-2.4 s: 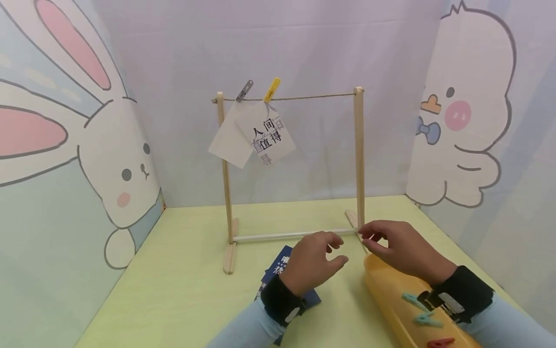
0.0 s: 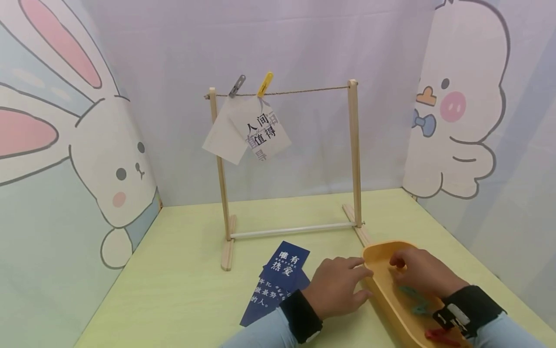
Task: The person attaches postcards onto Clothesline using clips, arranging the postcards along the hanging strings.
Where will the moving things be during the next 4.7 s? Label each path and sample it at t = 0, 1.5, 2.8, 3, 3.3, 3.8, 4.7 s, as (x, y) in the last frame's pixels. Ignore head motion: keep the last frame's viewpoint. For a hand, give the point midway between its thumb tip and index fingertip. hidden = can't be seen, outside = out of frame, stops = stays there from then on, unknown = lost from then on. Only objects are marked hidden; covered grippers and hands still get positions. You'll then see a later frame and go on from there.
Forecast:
turquoise clothespin: (409, 292) hidden (399, 273) stops
right hand: (394, 272) (404, 284) (397, 272) stops

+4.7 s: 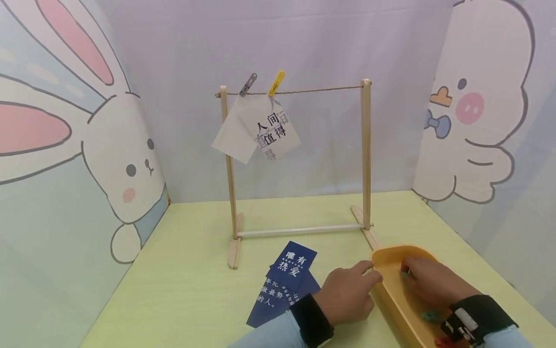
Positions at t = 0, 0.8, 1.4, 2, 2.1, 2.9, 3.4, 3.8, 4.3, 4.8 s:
turquoise clothespin: (406, 275) (406, 271) (412, 271) (407, 267) (407, 265) (402, 259) (401, 257) (400, 255) (399, 250) (393, 245)
left hand: (379, 289) (379, 289) (379, 288) (380, 285) (379, 286) (343, 254) (326, 242) (314, 242) (298, 256) (295, 260)
right hand: (406, 273) (404, 269) (403, 271) (398, 273) (397, 272) (396, 267) (397, 263) (398, 260) (395, 248) (395, 244)

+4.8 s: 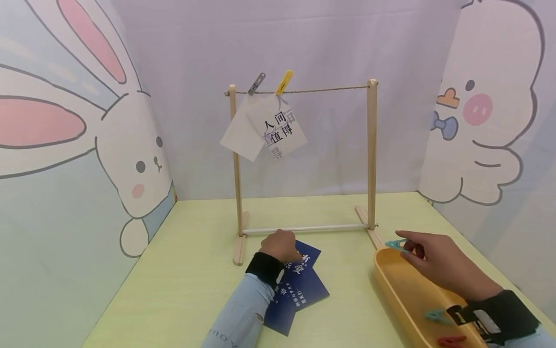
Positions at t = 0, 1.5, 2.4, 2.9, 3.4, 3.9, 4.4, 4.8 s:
turquoise clothespin: (397, 245) (385, 239) (389, 235) (384, 228) (379, 224) (376, 217) (373, 208) (369, 205)
navy postcard with four large white characters: (297, 261) (294, 260) (296, 258) (298, 256) (300, 252) (303, 239) (310, 227) (311, 222)
left hand: (299, 257) (298, 259) (298, 261) (297, 256) (298, 240) (303, 233) (306, 223) (306, 220)
right hand: (399, 243) (388, 240) (394, 238) (393, 234) (391, 228) (387, 221) (384, 213) (380, 209)

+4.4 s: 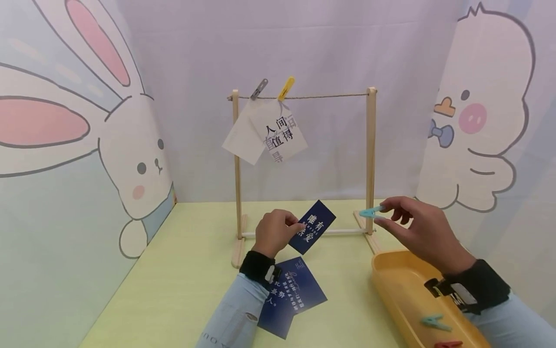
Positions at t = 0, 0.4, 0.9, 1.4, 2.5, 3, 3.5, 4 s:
turquoise clothespin: (371, 212) (368, 208) (367, 198) (364, 179) (357, 161) (354, 152) (346, 141) (343, 135)
navy postcard with four large white characters: (311, 227) (313, 222) (316, 212) (317, 191) (315, 173) (313, 165) (311, 154) (309, 148)
left hand: (305, 226) (306, 223) (309, 215) (308, 194) (306, 176) (305, 168) (302, 155) (301, 148)
right hand: (382, 217) (378, 212) (378, 201) (373, 183) (367, 163) (364, 155) (356, 145) (353, 136)

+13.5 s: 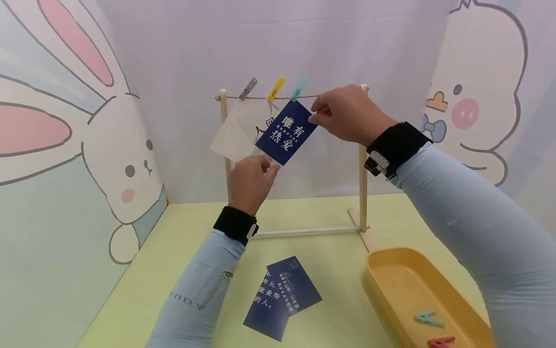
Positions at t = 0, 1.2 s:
left hand: (277, 167) (286, 196)
right hand: (314, 119) (313, 154)

